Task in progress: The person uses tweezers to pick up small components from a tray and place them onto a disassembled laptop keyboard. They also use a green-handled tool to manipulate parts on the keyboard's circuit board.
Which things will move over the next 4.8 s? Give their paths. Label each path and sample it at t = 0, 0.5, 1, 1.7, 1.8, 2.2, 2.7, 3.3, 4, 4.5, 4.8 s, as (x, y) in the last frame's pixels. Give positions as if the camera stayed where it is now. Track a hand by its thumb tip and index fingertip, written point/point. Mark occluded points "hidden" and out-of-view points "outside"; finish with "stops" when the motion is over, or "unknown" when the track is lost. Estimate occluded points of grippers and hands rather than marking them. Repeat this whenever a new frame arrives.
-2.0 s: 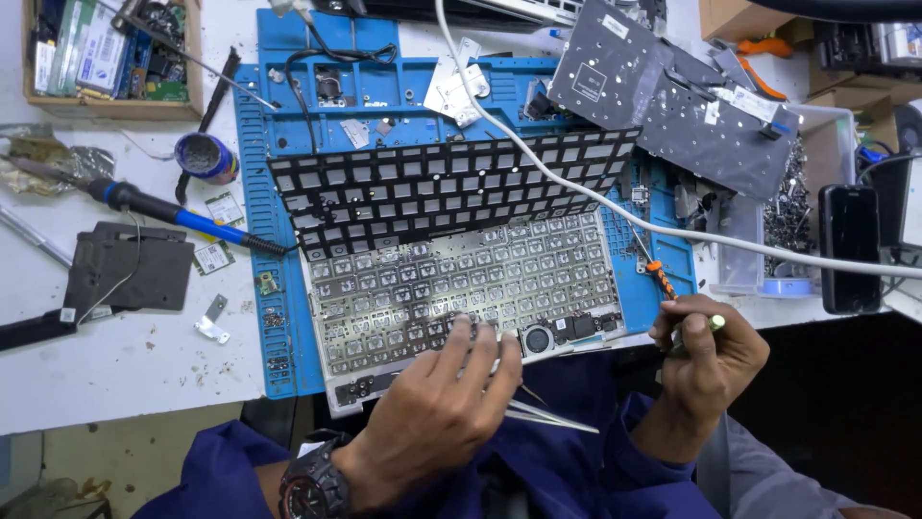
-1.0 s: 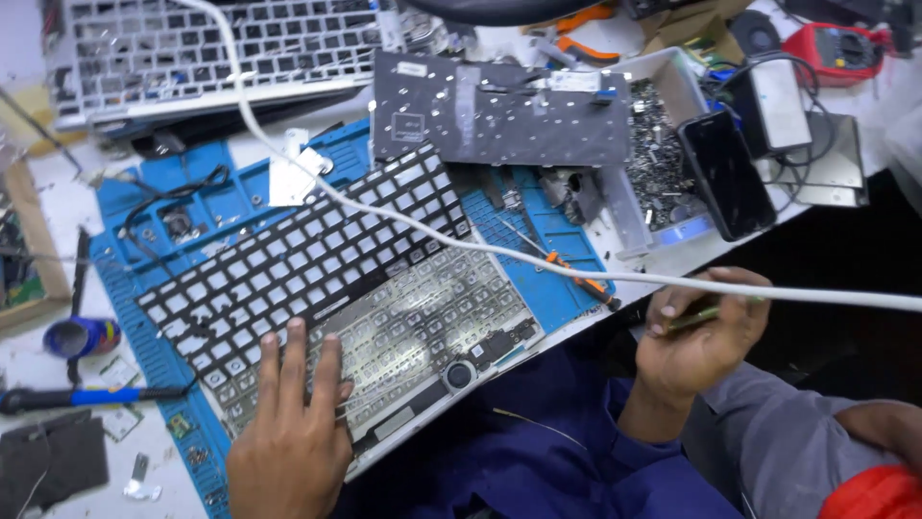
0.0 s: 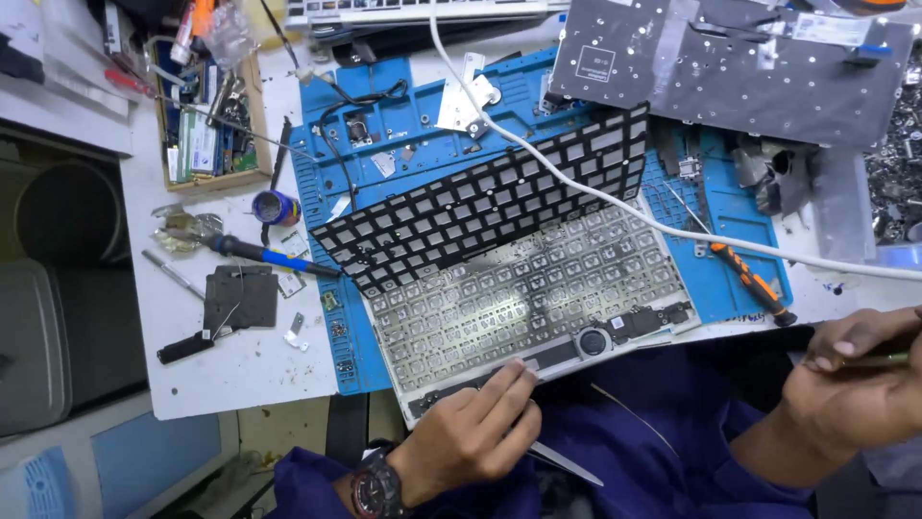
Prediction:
green-handled precision screwdriver: (879, 360) (700, 364) (441, 424) hidden hidden hidden (447, 309) hidden hidden (448, 309) (447, 308)
metal tweezers: (545, 453) (453, 372) (448, 379) (452, 381) (453, 380) (453, 382) (454, 381) (453, 385) stops
left hand: (534, 400)/(527, 413) (461, 348)/(425, 314) (458, 359)/(433, 314) (468, 357)/(418, 294) (468, 357)/(419, 293) (465, 355)/(417, 292) (466, 356)/(416, 292) (465, 354)/(427, 298) (402, 344)/(441, 307) stops
right hand: outside/(893, 320) (715, 374)/(674, 335) (471, 479)/(443, 441) (474, 311)/(467, 306) (482, 304)/(466, 300) (480, 302)/(464, 298) (455, 321)/(438, 296) (504, 294)/(443, 301) (464, 318)/(454, 310) (449, 331)/(460, 306) (467, 316)/(453, 307)

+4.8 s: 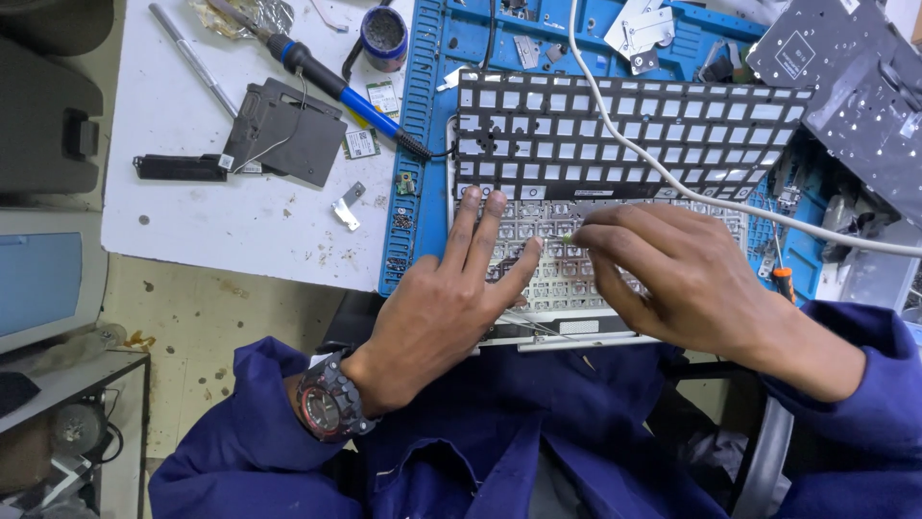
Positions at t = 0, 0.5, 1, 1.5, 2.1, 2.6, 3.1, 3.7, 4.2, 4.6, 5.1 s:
green-handled precision screwdriver: (571, 241) (628, 402) (814, 419) (724, 415) (663, 334) (654, 330) (662, 352) (682, 354) (679, 355) (662, 362) (649, 339)
metal tweezers: (514, 321) (531, 329) (550, 364) (689, 376) (663, 299) (656, 297) (660, 319) (675, 326) (673, 327) (666, 334) (608, 418)
left hand: (472, 265)/(536, 240) (555, 310)/(539, 254) (578, 324)/(545, 323) (617, 337)/(628, 314) (557, 259)/(563, 203) (556, 260)/(564, 203) (556, 253)/(559, 224) (419, 215)/(431, 215) (370, 220)/(413, 196) (567, 301)/(550, 249) (651, 518)/(670, 462)
right hand: (593, 257)/(580, 242) (637, 478)/(618, 426) (808, 428)/(747, 408) (663, 388)/(661, 359) (616, 279)/(621, 261) (611, 278)/(613, 258) (607, 297)/(615, 281) (625, 305)/(627, 288) (619, 306)/(627, 289) (617, 314)/(615, 290) (616, 387)/(623, 401)

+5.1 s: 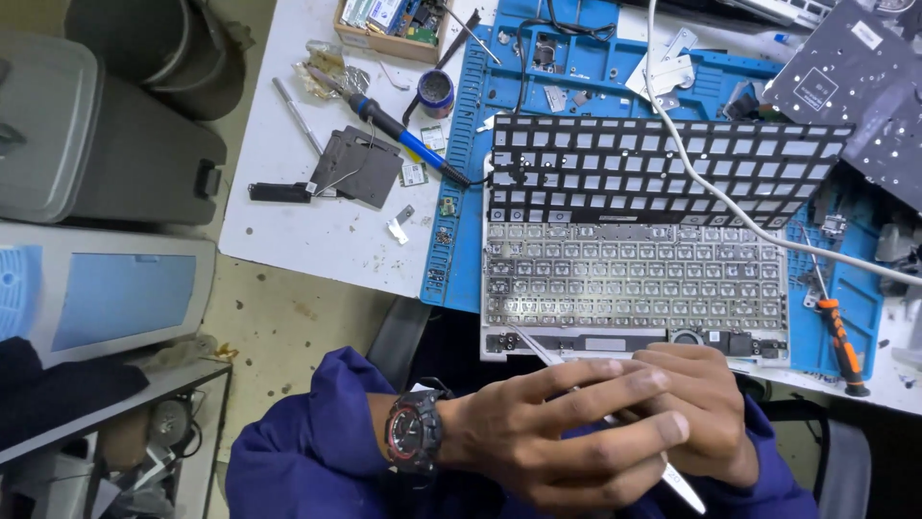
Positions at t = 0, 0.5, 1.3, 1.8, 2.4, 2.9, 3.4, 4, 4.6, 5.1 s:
green-handled precision screwdriver: (655, 352) (632, 320) (600, 232) (599, 233) (582, 239) hidden hidden hidden hidden hidden
metal tweezers: (605, 415) (502, 347) (451, 288) (449, 288) (445, 290) stops
left hand: (630, 497)/(659, 456) (570, 368)/(575, 371) (529, 267)/(539, 237) (529, 269)/(541, 239) (521, 270)/(543, 236) (529, 268)/(546, 235) (529, 273)/(546, 240) (550, 280)/(548, 235) stops
right hand: (616, 389)/(629, 408) (629, 314)/(606, 296) (575, 242)/(586, 230) (576, 242)/(588, 233) (577, 247)/(575, 228) (562, 234)/(602, 254) (553, 257)/(573, 239) (575, 253)/(569, 245) (577, 255)/(571, 247) (567, 247)/(589, 239)

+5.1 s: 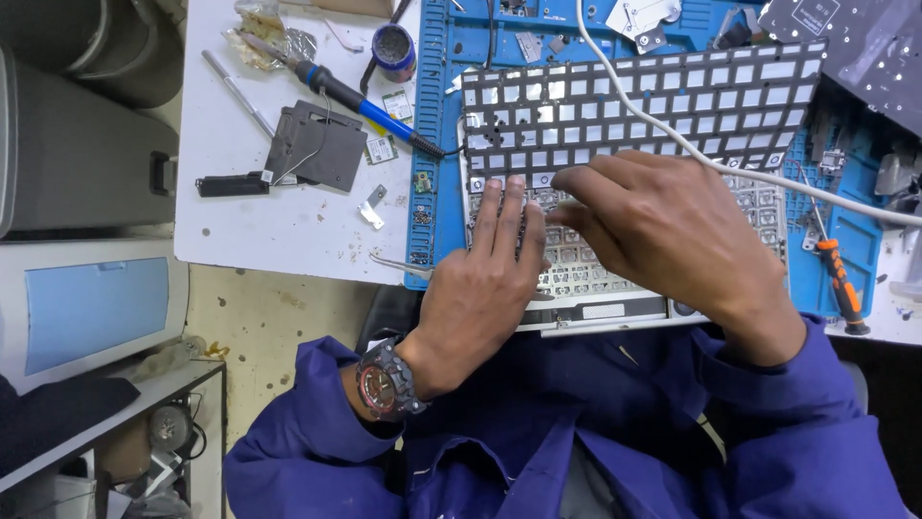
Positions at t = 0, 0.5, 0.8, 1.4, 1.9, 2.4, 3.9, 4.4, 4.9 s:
green-handled precision screwdriver: hidden hidden (621, 220) (666, 387) (791, 411) (675, 298) (728, 356) (718, 352) (722, 351)
metal tweezers: (426, 272) (426, 273) (426, 270) (545, 321) (687, 348) (660, 267) (702, 319) (691, 316) (695, 314)
left hand: (545, 247)/(539, 202) (545, 251)/(538, 201) (550, 252)/(538, 202) (620, 314)/(615, 303) (613, 297)/(611, 282) (576, 250)/(558, 178) (434, 230)/(451, 227) (388, 237)/(426, 213) (394, 237)/(435, 211)
right hand: (559, 211)/(581, 199) (575, 210)/(556, 182) (612, 229)/(616, 216) (617, 404)/(614, 351) (717, 388)/(735, 364) (621, 253)/(628, 236) (691, 337)/(668, 295) (719, 361)/(664, 299) (710, 359)/(668, 297)

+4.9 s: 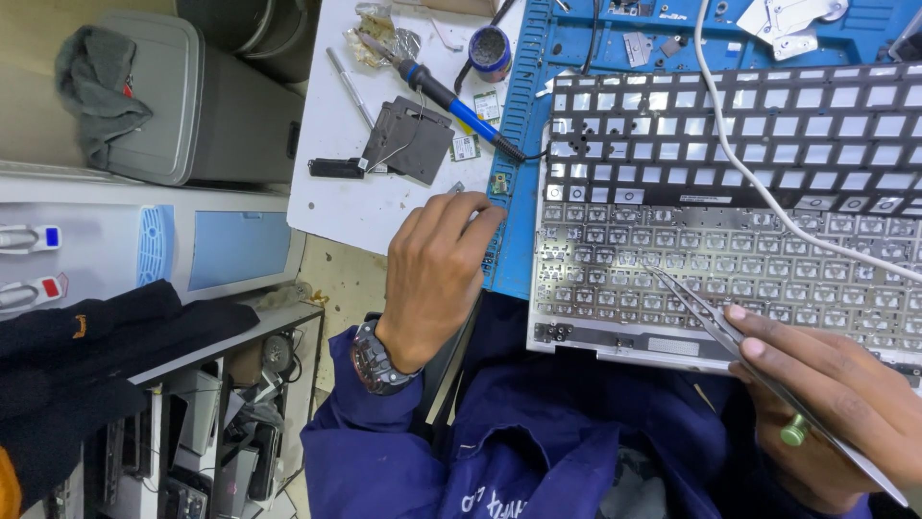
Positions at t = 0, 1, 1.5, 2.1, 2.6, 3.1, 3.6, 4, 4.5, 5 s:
green-handled precision screwdriver: (795, 428) (641, 339) (620, 227) (618, 223) hidden hidden hidden hidden (593, 220) (746, 408)
metal tweezers: (771, 378) (628, 399) (631, 387) (630, 385) (629, 385) (630, 382) (630, 380) (631, 379) (629, 378) (624, 392)
left hand: (458, 233)/(501, 214) (622, 378)/(627, 366) (634, 358)/(616, 355) (627, 354)/(616, 354) (624, 347)/(617, 352) (630, 347)/(619, 346) (638, 357)/(620, 350) (641, 359)/(618, 351) (640, 361)/(618, 351) (626, 360)/(614, 364)
right hand: (780, 431)/(739, 351) (621, 356)/(617, 297) (587, 236)/(600, 227) (582, 235)/(596, 224) (577, 227)/(607, 214) (636, 231)/(587, 243) (598, 244)/(568, 205) (568, 241)/(572, 201) (596, 223)/(608, 224) (720, 427)/(729, 398)

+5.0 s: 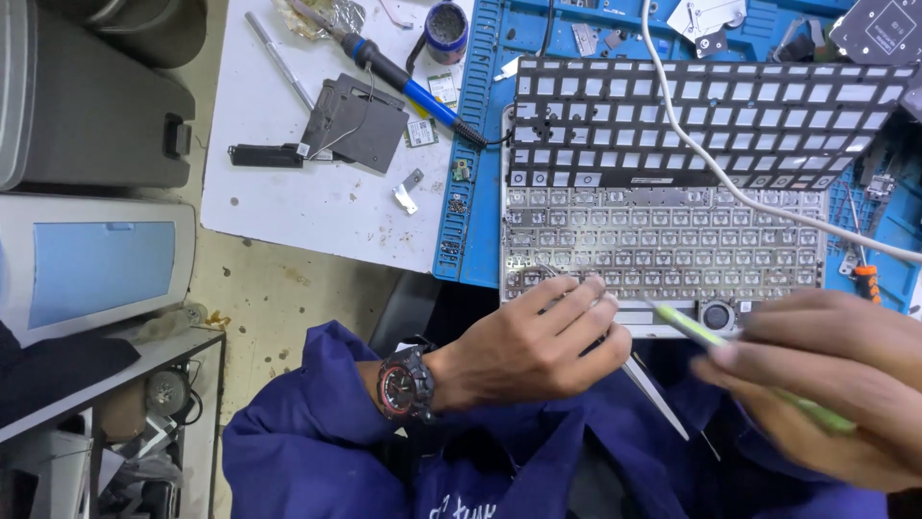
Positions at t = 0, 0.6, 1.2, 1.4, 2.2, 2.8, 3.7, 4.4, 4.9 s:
green-handled precision screwdriver: (735, 356) (695, 385) (672, 297) (668, 292) (678, 323) (721, 361) (705, 376) (730, 359) (621, 258)
metal tweezers: (622, 360) (680, 360) (660, 275) (656, 269) (667, 297) (707, 335) (702, 352) (619, 382) (603, 357)
left hand: (623, 329)/(607, 336) (620, 334)/(620, 324) (545, 241)/(549, 255) (527, 236)/(545, 257) (549, 223)/(564, 198) (436, 205)/(463, 196) (536, 267)/(543, 234) (610, 361)/(597, 355) (592, 334)/(582, 328)
right hand: (709, 377)/(724, 349) (637, 369)/(649, 340) (609, 261)/(625, 241) (608, 256)/(622, 238) (623, 287)/(627, 271) (681, 340)/(662, 306) (659, 344)/(656, 317) (684, 345)/(662, 321) (598, 260)/(608, 260)

